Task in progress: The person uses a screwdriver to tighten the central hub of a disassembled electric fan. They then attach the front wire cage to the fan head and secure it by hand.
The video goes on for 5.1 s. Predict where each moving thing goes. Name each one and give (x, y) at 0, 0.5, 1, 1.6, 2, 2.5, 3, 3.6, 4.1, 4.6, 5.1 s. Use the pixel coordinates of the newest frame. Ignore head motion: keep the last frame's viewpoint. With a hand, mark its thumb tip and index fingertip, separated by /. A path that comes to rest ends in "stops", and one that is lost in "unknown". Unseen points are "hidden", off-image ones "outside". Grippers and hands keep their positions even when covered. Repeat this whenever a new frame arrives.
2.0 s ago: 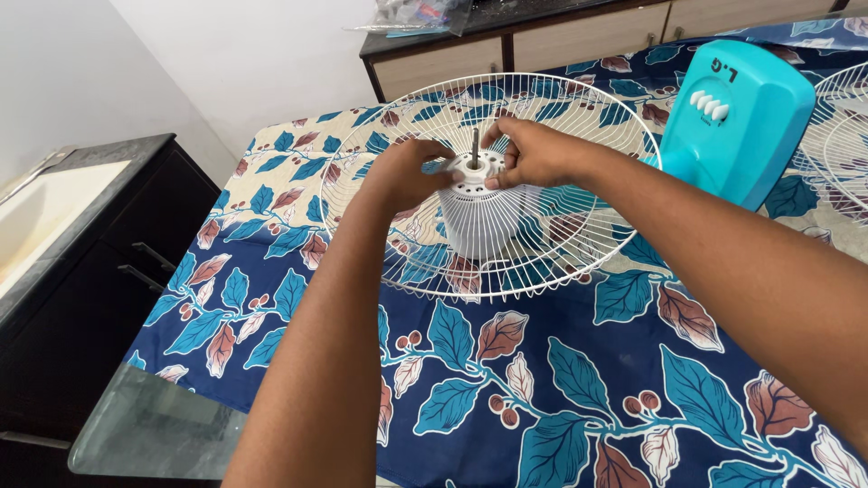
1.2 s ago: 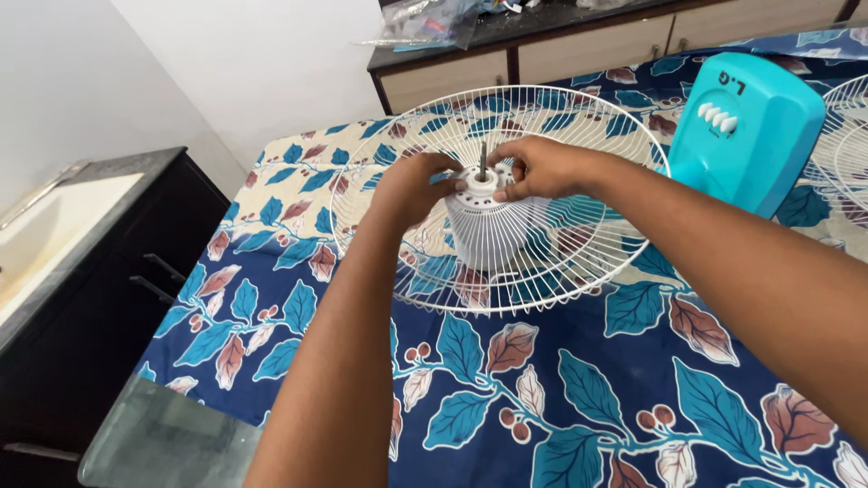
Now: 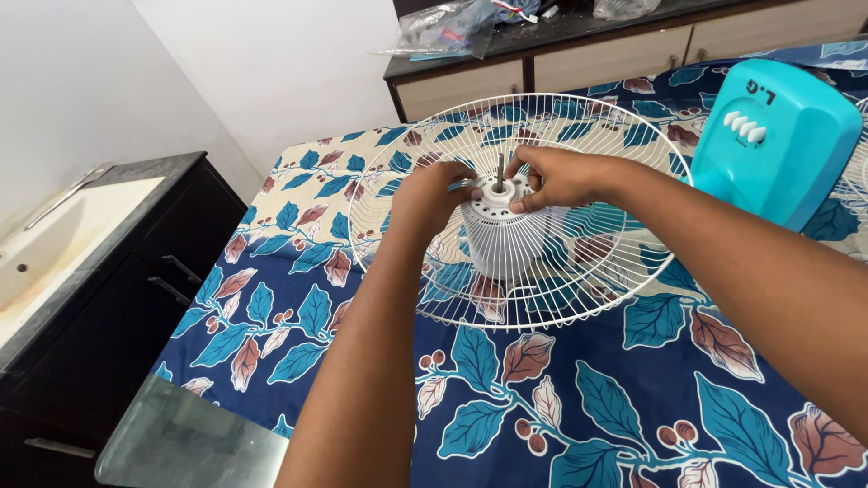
left hand: (480, 196)/(473, 178) (496, 209)/(467, 178) (488, 208)/(473, 177) (482, 195)/(473, 180) (486, 195)/(470, 182) (487, 211)/(469, 180) (479, 212)/(469, 182) (481, 209)/(470, 181) (477, 197)/(467, 180) (482, 212)/(466, 180) (486, 211)/(464, 181)
right hand: (512, 213)/(511, 179) (514, 213)/(518, 183) (514, 214)/(523, 197) (512, 214)/(511, 178) (513, 216)/(521, 185) (512, 214)/(524, 189) (507, 212)/(491, 174) (509, 214)/(498, 175) (511, 214)/(514, 178) stops

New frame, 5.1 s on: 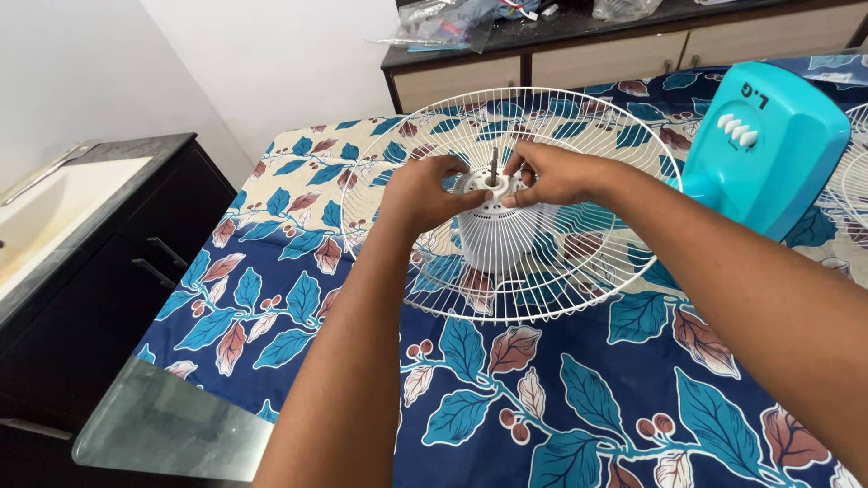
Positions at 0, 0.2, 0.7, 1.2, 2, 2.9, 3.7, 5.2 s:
left hand: (483, 203)/(462, 172) (486, 206)/(462, 173) (482, 204)/(466, 173) (483, 204)/(469, 175) (488, 192)/(465, 172) (482, 195)/(468, 174) (482, 179)/(469, 177) (491, 199)/(478, 180)
right hand: (505, 208)/(512, 177) (505, 208)/(513, 179) (507, 209)/(517, 184) (503, 208)/(486, 171) (509, 211)/(511, 176) (514, 201)/(520, 188) (526, 207)/(512, 181) (556, 188)/(543, 156)

